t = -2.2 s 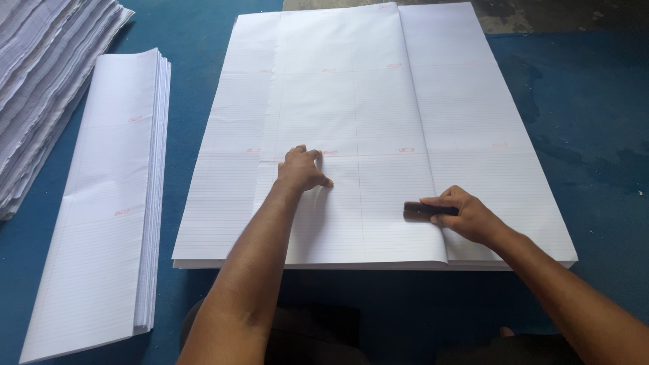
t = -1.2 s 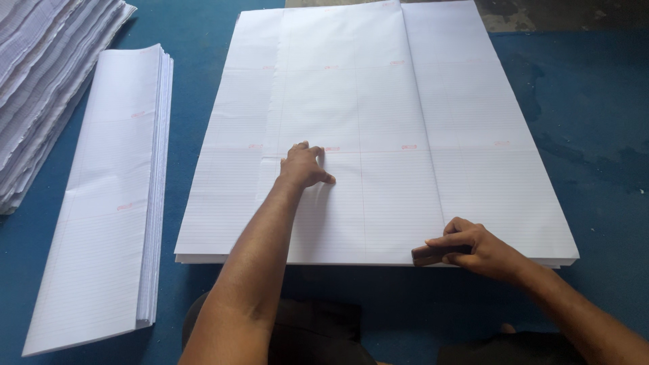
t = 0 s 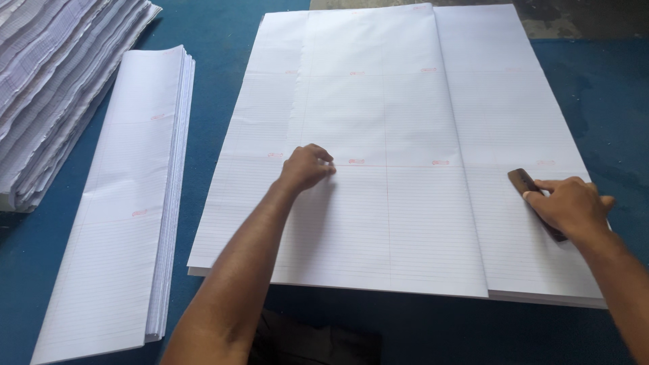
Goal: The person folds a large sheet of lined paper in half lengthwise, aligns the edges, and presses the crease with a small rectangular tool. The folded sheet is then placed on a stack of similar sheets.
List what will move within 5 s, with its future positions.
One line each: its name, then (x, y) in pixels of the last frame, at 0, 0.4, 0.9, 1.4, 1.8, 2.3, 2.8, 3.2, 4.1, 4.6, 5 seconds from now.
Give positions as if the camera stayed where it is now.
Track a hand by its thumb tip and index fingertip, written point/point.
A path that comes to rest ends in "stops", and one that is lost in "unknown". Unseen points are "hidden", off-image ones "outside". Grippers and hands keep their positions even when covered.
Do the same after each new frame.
dark flat rectangular creasing tool: (536, 205) (520, 195) stops
large folded sheet of lined paper: (377, 140) (379, 141) (375, 144) (394, 144) (387, 150) (378, 150) (374, 146) (371, 144) (362, 143) stops
left hand: (335, 169)/(331, 162) (294, 147)/(285, 140) (287, 144)/(285, 143) (306, 142)/(306, 141) (315, 148)/(318, 146) (316, 149)/(318, 145) (320, 149)/(322, 146) (320, 150)/(321, 145) (327, 141)/(324, 144) stops
right hand: (529, 200)/(538, 189) (489, 150)/(503, 141) (445, 138)/(463, 134) (464, 122)/(469, 114) (435, 111)/(445, 108) (404, 125)/(402, 108) (400, 131)/(406, 112) (385, 136)/(403, 111) (359, 145)/(382, 113) stops

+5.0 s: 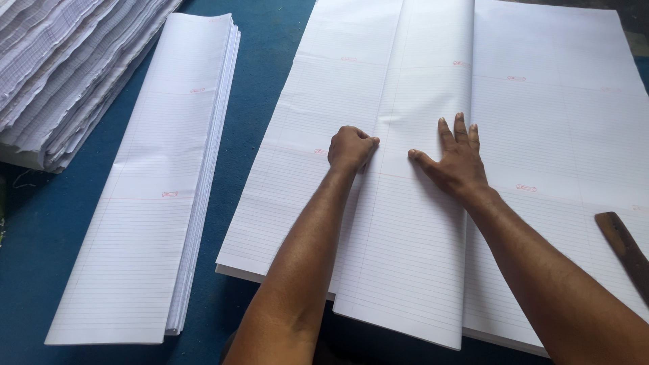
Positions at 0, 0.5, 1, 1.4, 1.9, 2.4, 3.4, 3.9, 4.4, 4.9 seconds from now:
dark flat rectangular creasing tool: (627, 253) (627, 253) (627, 253) (627, 253) (627, 253) (627, 253) (627, 253) (627, 253) (627, 253) (608, 212)
left hand: (377, 140)/(371, 145) (376, 142)/(367, 145) (375, 143)/(366, 145) (369, 145)/(365, 145) (372, 140)/(374, 126) (392, 136)/(392, 127) (409, 133)/(399, 111) stops
right hand: (410, 157)/(444, 122) (405, 158)/(440, 124) (405, 159)/(439, 124) (405, 160)/(439, 125) (405, 161)/(437, 127) (401, 161)/(434, 126) (492, 158)/(495, 141) (585, 213)/(589, 200) (620, 256)/(637, 229) (596, 230)/(601, 223)

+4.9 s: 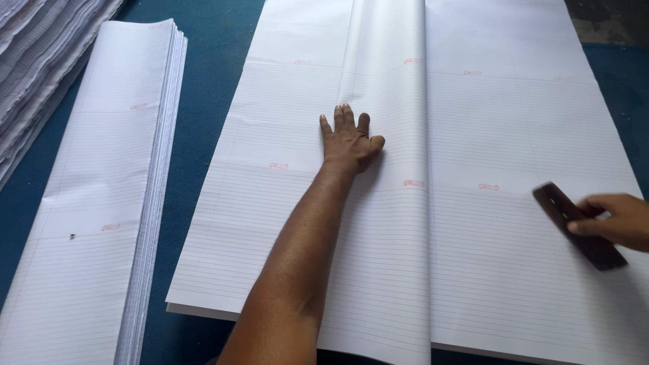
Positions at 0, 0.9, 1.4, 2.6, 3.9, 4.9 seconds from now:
dark flat rectangular creasing tool: (579, 226) (394, 121) (407, 143) (412, 79) (405, 27) (408, 4)
left hand: (374, 139)/(361, 120) (377, 138)/(366, 112) (374, 133)/(359, 108) (370, 135)/(348, 115) (386, 108)/(356, 80) (386, 111)/(356, 84)
right hand: (567, 227)/(572, 219) (408, 145)/(405, 126) (411, 161)/(406, 141) (410, 104)/(404, 85) (411, 62)/(407, 47) (416, 37)/(417, 21)

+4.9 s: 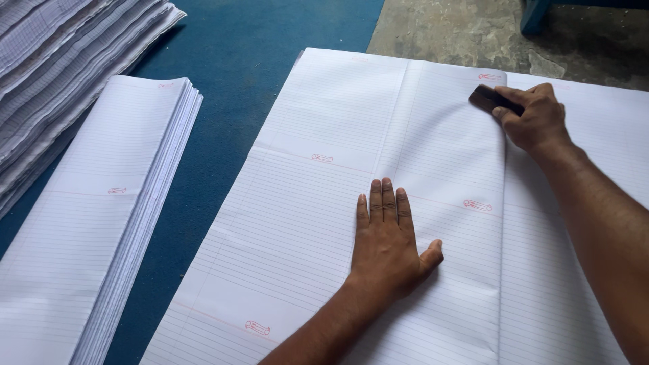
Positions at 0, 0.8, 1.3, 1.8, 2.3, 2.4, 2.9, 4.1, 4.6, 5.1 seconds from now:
dark flat rectangular creasing tool: (500, 104) (512, 79) (502, 108) (498, 146) (491, 207) (490, 222) (491, 258) (495, 303) (493, 357) outside
large folded sheet of lined paper: (424, 304) (424, 304) (424, 304) (424, 304) (424, 304) (424, 304) (424, 304) (419, 337) (420, 334) (421, 332)
left hand: (437, 243)/(396, 190) (439, 243)/(396, 189) (439, 241)/(398, 189) (436, 232)/(398, 182) (430, 226)/(398, 180) (427, 225)/(399, 181) (417, 280)/(386, 229) outside outside (333, 363)/(322, 362)
right hand: (494, 114)/(499, 91) (508, 87)/(520, 68) (495, 118)/(498, 96) (492, 156)/(491, 133) (486, 219)/(483, 193) (486, 234)/(484, 206) (487, 272)/(487, 240) (490, 318)/(490, 282) outside/(486, 332) outside

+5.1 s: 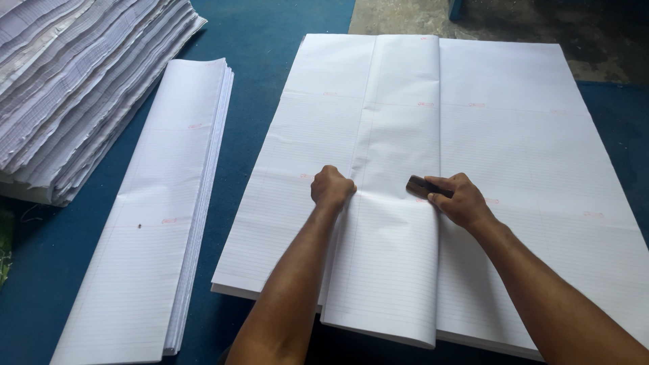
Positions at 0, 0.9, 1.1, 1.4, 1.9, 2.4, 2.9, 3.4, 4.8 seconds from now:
dark flat rectangular creasing tool: (432, 190) (432, 227) (431, 224) (431, 225) (431, 226) (430, 250) (427, 291) (424, 322) outside
left hand: (350, 189)/(344, 188) (348, 195)/(343, 192) (339, 212)/(335, 208) (342, 225)/(334, 218) (342, 225)/(337, 223) (341, 223)/(336, 221) (339, 224)/(335, 221) (337, 222)/(335, 219) (344, 235)/(349, 228)
right hand: (428, 197)/(426, 181) (429, 235)/(426, 216) (428, 233)/(425, 214) (428, 232)/(426, 214) (429, 235)/(427, 217) (427, 259)/(425, 237) (425, 302)/(421, 277) (424, 333)/(416, 306) (425, 322)/(428, 349)

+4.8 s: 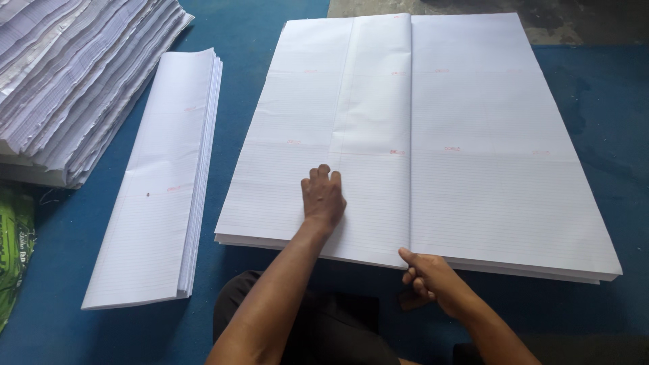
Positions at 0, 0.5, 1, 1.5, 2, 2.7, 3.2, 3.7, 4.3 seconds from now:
large folded sheet of lined paper: (371, 136) (367, 133) (363, 128) (341, 109) (314, 123) (300, 136) (282, 135) (185, 146) (168, 171)
left hand: (331, 190)/(335, 184) (407, 184)/(389, 158) (391, 138)/(384, 123) (361, 92)/(365, 96) (301, 71)/(299, 70) (273, 134)/(265, 132) (254, 131)/(250, 120) (163, 144)/(154, 136) (146, 171)/(138, 164)
right hand: (402, 254)/(406, 277) (385, 247)/(395, 268) (355, 236)/(371, 253) (349, 192)/(344, 218) (323, 153)/(319, 171) (306, 166)/(317, 177) (282, 165)/(294, 156) (197, 177)/(208, 161) (176, 203)/(191, 191)

